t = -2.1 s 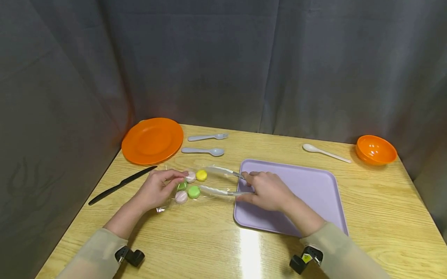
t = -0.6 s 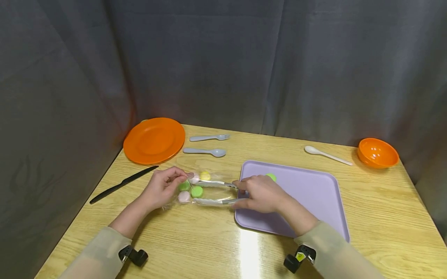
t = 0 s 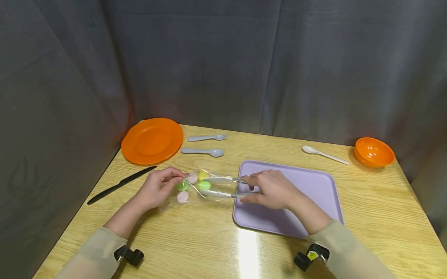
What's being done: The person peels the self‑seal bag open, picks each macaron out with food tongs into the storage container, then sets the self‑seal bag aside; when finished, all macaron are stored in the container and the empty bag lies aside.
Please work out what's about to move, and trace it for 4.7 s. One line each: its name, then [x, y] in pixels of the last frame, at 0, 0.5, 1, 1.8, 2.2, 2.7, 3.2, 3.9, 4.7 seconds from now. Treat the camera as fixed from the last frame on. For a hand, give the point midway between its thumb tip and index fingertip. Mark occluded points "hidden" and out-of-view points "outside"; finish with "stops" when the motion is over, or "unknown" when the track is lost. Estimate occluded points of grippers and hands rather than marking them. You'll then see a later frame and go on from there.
white-tipped metal tongs: [233, 187] [263, 185] [299, 186] [321, 190] [323, 188] [291, 192] [267, 188] [242, 184] [232, 181]
green macaron: [204, 186] [232, 180] [267, 179] [289, 180] stops
right hand: [240, 187] [269, 185] [303, 186] [322, 190] [323, 191] [294, 195] [271, 190] [248, 184] [236, 183]

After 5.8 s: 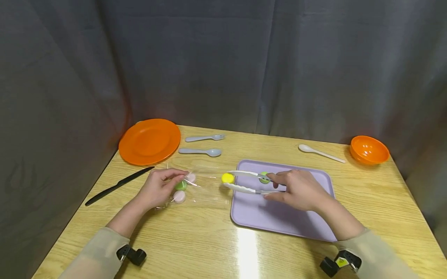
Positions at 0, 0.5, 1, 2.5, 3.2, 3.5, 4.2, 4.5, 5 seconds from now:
white-tipped metal tongs: [258, 184] [303, 187] [334, 191] [274, 188] [239, 187] [225, 184] [220, 183] [220, 183] [237, 185]
yellow macaron: [228, 178] [271, 177] [301, 179] hidden [305, 182] stops
pink macaron: [191, 178] [191, 178] [191, 178] [191, 178] [191, 178] [191, 178] [191, 178] [193, 179] [208, 182]
right hand: [264, 186] [307, 188] [336, 191] [279, 193] [244, 186] [232, 185] [228, 187] [228, 186] [245, 187]

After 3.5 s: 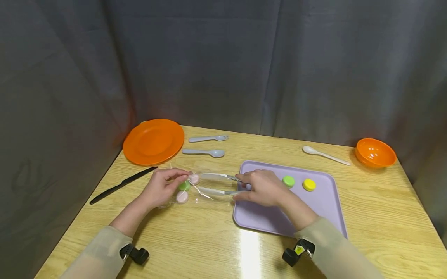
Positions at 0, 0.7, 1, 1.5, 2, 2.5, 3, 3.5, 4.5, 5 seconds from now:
white-tipped metal tongs: [228, 185] [223, 184] [223, 184] [240, 186] [275, 195] [300, 205] [299, 203] [282, 195] [231, 187] [218, 189]
pink macaron: [193, 179] [193, 179] [196, 180] [211, 182] [242, 189] [267, 196] stops
right hand: [235, 186] [230, 188] [231, 187] [247, 188] [279, 196] [303, 206] [303, 203] [285, 195] [238, 189] [226, 190]

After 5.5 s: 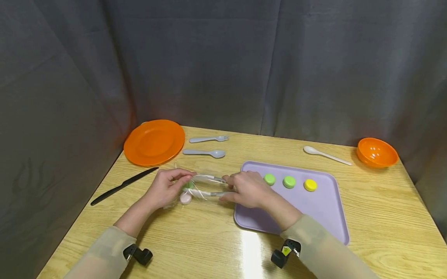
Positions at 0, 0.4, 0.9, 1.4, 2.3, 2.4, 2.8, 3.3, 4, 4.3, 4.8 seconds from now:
white-tipped metal tongs: [214, 187] [214, 188] [212, 188] [219, 188] [267, 192] [274, 193] [300, 200] [323, 206] [327, 208] [319, 205] [288, 198]
green macaron: [189, 186] [189, 186] [188, 186] [192, 185] [236, 186] [243, 187] [267, 191] [290, 197] [292, 201] stops
right hand: [225, 191] [225, 191] [226, 192] [231, 192] [275, 195] [281, 196] [304, 202] [327, 208] [329, 210] [321, 209] [290, 199]

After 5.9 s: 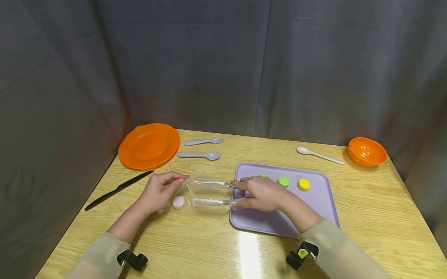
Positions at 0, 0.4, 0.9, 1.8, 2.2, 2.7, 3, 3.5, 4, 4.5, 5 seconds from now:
white-tipped metal tongs: [224, 194] [222, 194] [217, 196] [209, 200] [222, 194] [252, 192] [275, 194] [314, 200] [338, 209] [341, 214] [351, 206]
pink macaron: [179, 202] [179, 202] [179, 202] [182, 200] [193, 193] [222, 189] [243, 187] [278, 191] [301, 198] [307, 203] [307, 203]
right hand: [232, 192] [230, 193] [225, 196] [218, 200] [228, 194] [257, 193] [279, 195] [315, 202] [339, 213] [342, 216] [352, 212]

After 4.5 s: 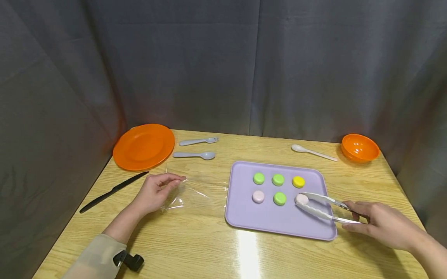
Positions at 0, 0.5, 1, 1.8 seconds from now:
white-tipped metal tongs: [334, 210] [344, 202] [368, 199] [368, 205]
left hand: [185, 179] [186, 180] [188, 188] [192, 192]
right hand: [335, 212] [345, 208] [360, 205] [362, 210]

